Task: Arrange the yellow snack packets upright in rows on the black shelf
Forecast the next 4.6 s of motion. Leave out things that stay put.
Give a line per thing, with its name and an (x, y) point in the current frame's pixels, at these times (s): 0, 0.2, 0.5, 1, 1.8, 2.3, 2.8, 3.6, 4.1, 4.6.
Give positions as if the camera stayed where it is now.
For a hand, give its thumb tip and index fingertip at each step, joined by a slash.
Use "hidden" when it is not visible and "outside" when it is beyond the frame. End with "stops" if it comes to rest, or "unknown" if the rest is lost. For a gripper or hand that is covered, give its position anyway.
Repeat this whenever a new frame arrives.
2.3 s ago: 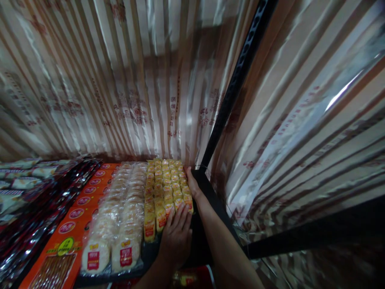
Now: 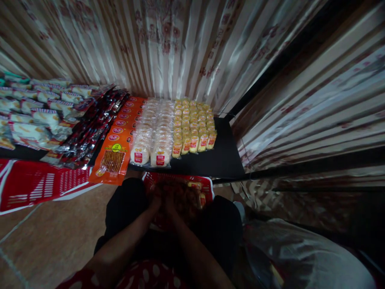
yellow snack packet: hidden hidden (170, 194) (173, 204) (184, 202) (225, 151) (228, 120) hidden hidden (215, 112)

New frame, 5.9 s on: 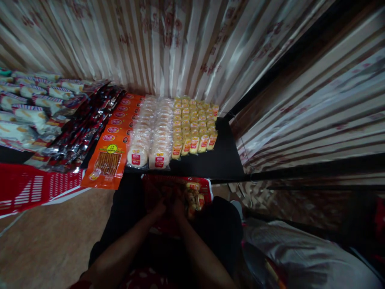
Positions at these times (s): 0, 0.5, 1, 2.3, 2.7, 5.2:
yellow snack packet: hidden hidden (193, 190) (226, 117) (221, 115) (216, 116)
left hand: (168, 206)/(172, 199) (168, 208)/(172, 200) (188, 197)/(193, 191) (235, 133)/(243, 128) (230, 127)/(230, 125) (175, 198)/(176, 197)
right hand: (170, 197)/(174, 193) (174, 195)/(175, 190) (201, 198)/(199, 190) (231, 127)/(228, 123) (227, 125)/(224, 119) (181, 195)/(180, 192)

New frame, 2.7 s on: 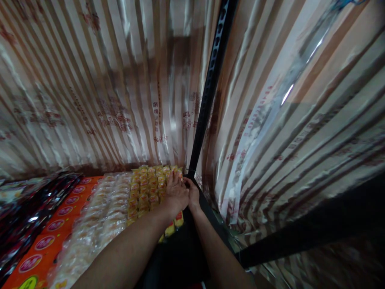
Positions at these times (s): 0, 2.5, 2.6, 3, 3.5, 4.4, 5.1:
yellow snack packet: hidden hidden hidden hidden hidden outside (196, 204)
left hand: (186, 189)/(188, 185) outside outside outside outside outside/(172, 282) (196, 225)/(203, 210)
right hand: (185, 186)/(181, 179) outside outside outside outside outside (196, 216)/(197, 203)

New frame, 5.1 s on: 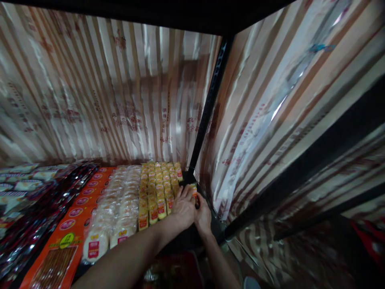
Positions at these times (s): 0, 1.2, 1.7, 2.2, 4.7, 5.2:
yellow snack packet: (194, 193) (181, 174) (180, 173) (180, 173) (179, 177) (179, 177)
left hand: (193, 206)/(199, 196) (185, 183)/(184, 183) unknown
right hand: (193, 202)/(195, 193) (185, 184)/(181, 177) (183, 175)/(180, 172) (184, 167)/(178, 166) unknown

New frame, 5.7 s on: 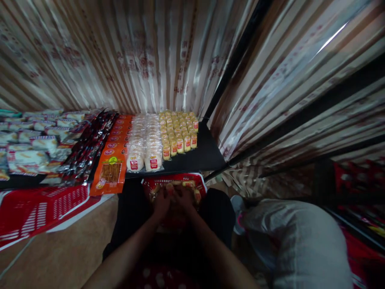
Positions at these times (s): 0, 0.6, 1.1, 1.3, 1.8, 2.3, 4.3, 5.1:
yellow snack packet: (170, 189) (190, 178) (204, 160) (209, 154) (207, 133) (201, 128) (197, 129) (197, 129)
left hand: (169, 192)/(168, 185) (188, 175)/(188, 175) (204, 159)/(203, 157) (210, 152)/(207, 146) (213, 141)/(214, 136) (205, 137)/(207, 133) (163, 200)/(164, 199) unknown

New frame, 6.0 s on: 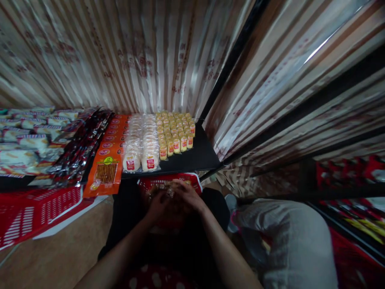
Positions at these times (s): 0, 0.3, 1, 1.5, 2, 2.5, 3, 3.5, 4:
yellow snack packet: (170, 191) (173, 187) (181, 189) (188, 184) (192, 175) (204, 151) (205, 134) (199, 132) (198, 131)
left hand: (170, 196)/(171, 192) (174, 191)/(173, 186) (176, 187)/(185, 192) (186, 184)/(184, 180) (187, 170)/(189, 166) (201, 149)/(202, 141) (202, 143)/(205, 138) (199, 143)/(201, 138) (199, 145)/(202, 140)
right hand: (176, 189)/(173, 182) (181, 185)/(181, 176) (190, 185)/(187, 179) (196, 181)/(193, 181) (194, 181)/(193, 170) (202, 155)/(205, 151) (202, 138)/(203, 135) (198, 138)/(199, 133) (199, 139)/(198, 133)

